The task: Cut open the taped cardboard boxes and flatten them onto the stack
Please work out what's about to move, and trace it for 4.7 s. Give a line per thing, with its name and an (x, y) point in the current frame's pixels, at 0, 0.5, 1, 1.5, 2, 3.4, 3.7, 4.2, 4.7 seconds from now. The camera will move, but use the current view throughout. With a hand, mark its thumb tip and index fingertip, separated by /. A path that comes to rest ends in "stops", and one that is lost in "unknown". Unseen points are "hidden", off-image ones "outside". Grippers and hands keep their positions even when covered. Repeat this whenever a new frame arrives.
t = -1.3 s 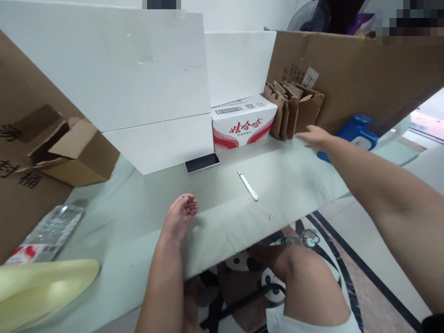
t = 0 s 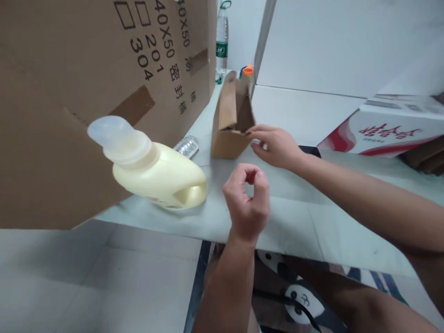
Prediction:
brown cardboard box: (232, 118) (374, 215) outside outside outside outside outside outside outside
white utility knife: (354, 195) (354, 195) (354, 195) (354, 195) (354, 195) outside outside outside outside
left hand: (259, 170)/(263, 179) (280, 168)/(274, 171) (320, 170)/(300, 151) (307, 171)/(307, 167) (305, 169)/(307, 190) (338, 181)/(337, 179) (343, 182)/(336, 180) (355, 192)/(342, 183) (356, 192)/(345, 183)
right hand: (253, 143)/(245, 141) (379, 263)/(376, 266) (359, 231)/(397, 210) (383, 229)/(361, 206) (402, 241)/(384, 204) outside outside outside outside

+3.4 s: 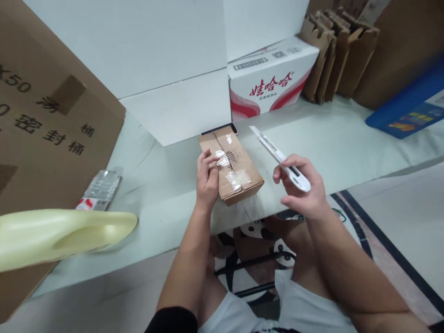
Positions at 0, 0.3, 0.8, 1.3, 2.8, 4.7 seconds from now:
brown cardboard box: (231, 165) (232, 164) (234, 163) (238, 166) (242, 164) hidden
white utility knife: (281, 159) (293, 177) (270, 200) (272, 201) (279, 197) (280, 163)
left hand: (215, 166)/(218, 162) (217, 165)/(220, 162) (227, 170)/(224, 164) (230, 169)/(229, 162) (232, 169)/(231, 160) unknown
right hand: (277, 189)/(279, 171) (285, 177)/(282, 177) (267, 200)/(263, 207) (270, 201)/(266, 208) (274, 198)/(272, 204) (281, 169)/(277, 162)

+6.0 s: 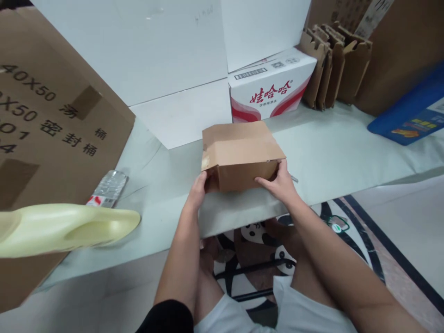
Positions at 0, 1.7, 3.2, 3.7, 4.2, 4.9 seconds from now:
brown cardboard box: (241, 157) (226, 179) (353, 36) (338, 79) (333, 78) hidden
stack of flattened cardboard boxes: (323, 67) (323, 67) (323, 67) (321, 73) (319, 67) (345, 46)
left hand: (207, 170)/(216, 166) (170, 164)/(185, 162) (227, 162)/(229, 167) (232, 164)/(232, 167) (230, 164)/(230, 166) (225, 163)/(225, 166)
right hand: (256, 177)/(268, 161) (273, 166)/(265, 170) (362, 49)/(380, 37) (332, 98)/(340, 89) (311, 106)/(335, 84) (342, 81)/(353, 73)

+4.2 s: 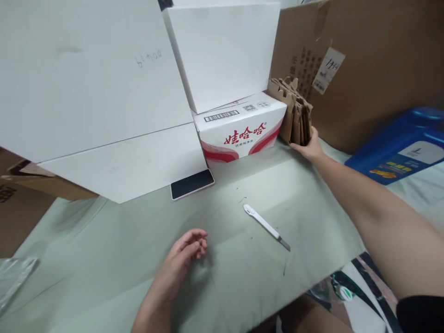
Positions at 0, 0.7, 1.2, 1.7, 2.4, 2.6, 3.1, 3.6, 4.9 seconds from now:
brown cardboard box: (52, 184) (52, 184) (52, 184) (52, 184) (32, 189) (48, 182) (6, 319) outside (138, 288)
stack of flattened cardboard boxes: (292, 112) (315, 98) (292, 103) (296, 107) (305, 108) stops
left hand: (203, 240)/(205, 237) (195, 241)/(198, 238) (190, 243)/(196, 239) (170, 258)/(178, 247) outside/(56, 332) outside outside outside (47, 301)/(74, 272)
right hand: (290, 145)/(308, 125) (315, 124)/(324, 117) (281, 140)/(293, 127) (304, 104)/(316, 85) (32, 217)/(33, 213) (27, 214)/(15, 205) outside outside (213, 280)/(201, 254)

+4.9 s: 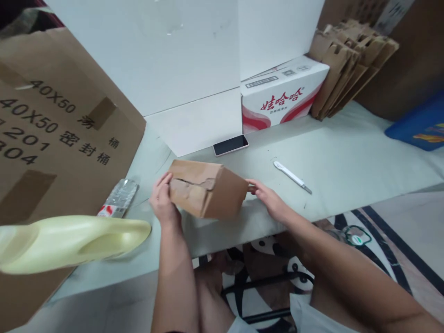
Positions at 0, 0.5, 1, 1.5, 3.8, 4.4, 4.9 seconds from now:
brown cardboard box: (207, 190) (239, 171) (229, 179) (230, 180) (218, 171) (237, 169) (234, 167)
white utility knife: (292, 177) (292, 177) (292, 177) (284, 168) (264, 180) hidden hidden
left hand: (166, 183)/(173, 175) (222, 188)/(230, 197) (224, 191)/(225, 175) (224, 188)/(226, 174) (202, 180)/(195, 170) (217, 186)/(213, 173) (211, 194)/(210, 180)
right hand: (255, 187)/(243, 181) (260, 185)/(250, 173) (247, 188)/(239, 182) (286, 172)/(284, 172) (266, 183)/(264, 178) (258, 188)/(257, 168) (254, 188)/(260, 170)

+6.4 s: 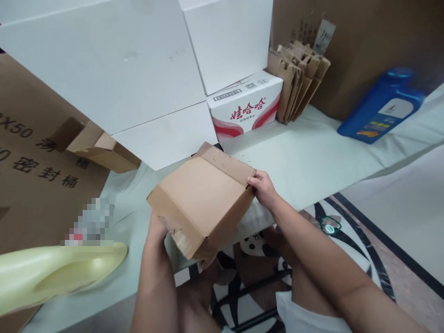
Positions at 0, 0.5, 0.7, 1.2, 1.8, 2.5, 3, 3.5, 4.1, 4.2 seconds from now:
brown cardboard box: (203, 202) (191, 187) (190, 184) (384, 106) (334, 96) (309, 84) hidden hidden hidden hidden
brown cardboard box: (105, 151) (105, 151) (105, 151) (105, 151) (105, 151) (105, 151) (105, 151) (103, 157) (141, 201) (163, 210)
left hand: (173, 201)/(167, 200) (142, 200)/(153, 194) (128, 201)/(140, 188) (136, 203)/(152, 192) (155, 191)/(169, 184) (157, 186)/(171, 181) (122, 210)/(136, 204) (92, 225)/(112, 216) (49, 265)/(22, 261) (66, 240)/(51, 233)
right hand: (244, 178)/(240, 180) (244, 170)/(246, 161) (237, 186)/(239, 191) (357, 164)/(356, 177) (328, 114)/(330, 115) (299, 104)/(300, 100) (196, 165)/(191, 170) (108, 169)/(104, 167) (167, 211)/(164, 216) (195, 221)/(187, 229)

